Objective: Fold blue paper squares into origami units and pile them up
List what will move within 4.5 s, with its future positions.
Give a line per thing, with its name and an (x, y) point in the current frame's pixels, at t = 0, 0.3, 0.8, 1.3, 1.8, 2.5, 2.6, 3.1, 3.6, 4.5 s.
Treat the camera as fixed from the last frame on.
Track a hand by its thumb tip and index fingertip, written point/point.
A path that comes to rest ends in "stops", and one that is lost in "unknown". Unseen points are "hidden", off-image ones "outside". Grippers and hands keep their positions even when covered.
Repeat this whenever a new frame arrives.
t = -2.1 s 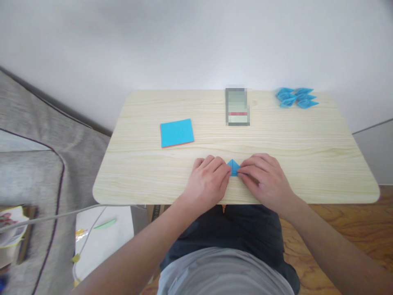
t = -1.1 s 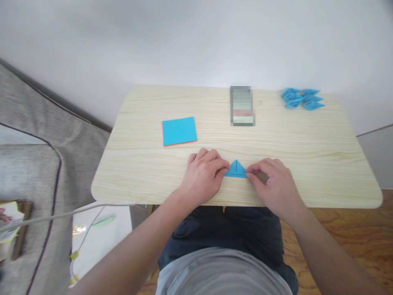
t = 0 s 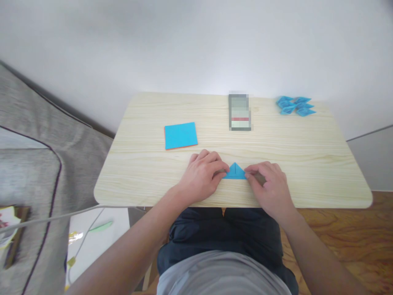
folded blue paper triangle: (235, 172) (236, 172) (243, 175) (252, 156) (248, 160) (239, 167) (239, 167) (239, 164) stops
left hand: (225, 172)/(228, 173) (226, 172)/(240, 163) (241, 174)/(241, 174) (263, 156)/(256, 154) (245, 161)/(249, 160) (235, 173)/(235, 168) (235, 172)/(236, 168) (234, 170)/(234, 170) (232, 168)/(231, 169) (236, 170)/(234, 165)
right hand: (249, 174)/(246, 172) (250, 174)/(247, 167) (251, 174)/(251, 166) (251, 169)/(251, 165) (256, 162)/(255, 163) (245, 175)/(245, 169) (245, 174)/(245, 168) (245, 173)/(243, 170) (246, 169)/(247, 169) (246, 168)/(249, 168)

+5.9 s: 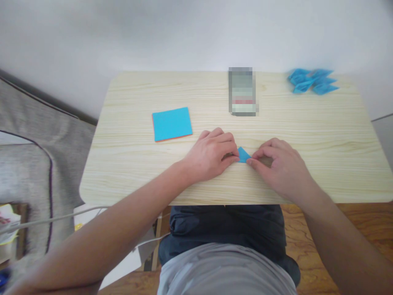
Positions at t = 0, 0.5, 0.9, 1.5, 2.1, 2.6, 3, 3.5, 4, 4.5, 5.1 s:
folded blue paper triangle: (243, 156) (243, 157) (242, 155) (239, 156) (240, 159) (241, 138) (283, 35) outside outside outside outside
left hand: (239, 158)/(236, 159) (236, 156)/(236, 159) (233, 157)/(236, 158) (229, 159)/(231, 159) (234, 165)/(237, 155) (239, 139)/(243, 140) (278, 39)/(271, 53) outside outside outside outside
right hand: (250, 160)/(253, 161) (259, 161)/(260, 156) (243, 161)/(244, 161) (243, 159)/(242, 155) (244, 164)/(243, 156) (250, 142)/(244, 140) (303, 29)/(284, 48) outside outside outside unknown

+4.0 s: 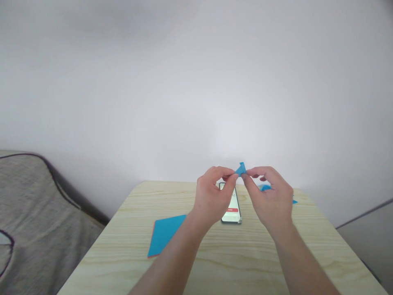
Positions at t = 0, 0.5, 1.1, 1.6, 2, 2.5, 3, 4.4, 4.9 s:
folded blue paper triangle: (241, 170) (243, 169) (243, 174) (245, 174) (247, 174) stops
left hand: (234, 176)/(236, 178) (237, 176)/(237, 178) (237, 178)/(238, 177) (238, 179)/(239, 178) (240, 180)/(240, 179) (241, 181)/(241, 179) (240, 182)/(242, 179) (243, 185)/(245, 182) (243, 185)/(245, 182)
right hand: (247, 175)/(248, 174) (250, 176)/(249, 175) (252, 176)/(253, 175) (253, 178)/(254, 175) (255, 179)/(256, 175) stops

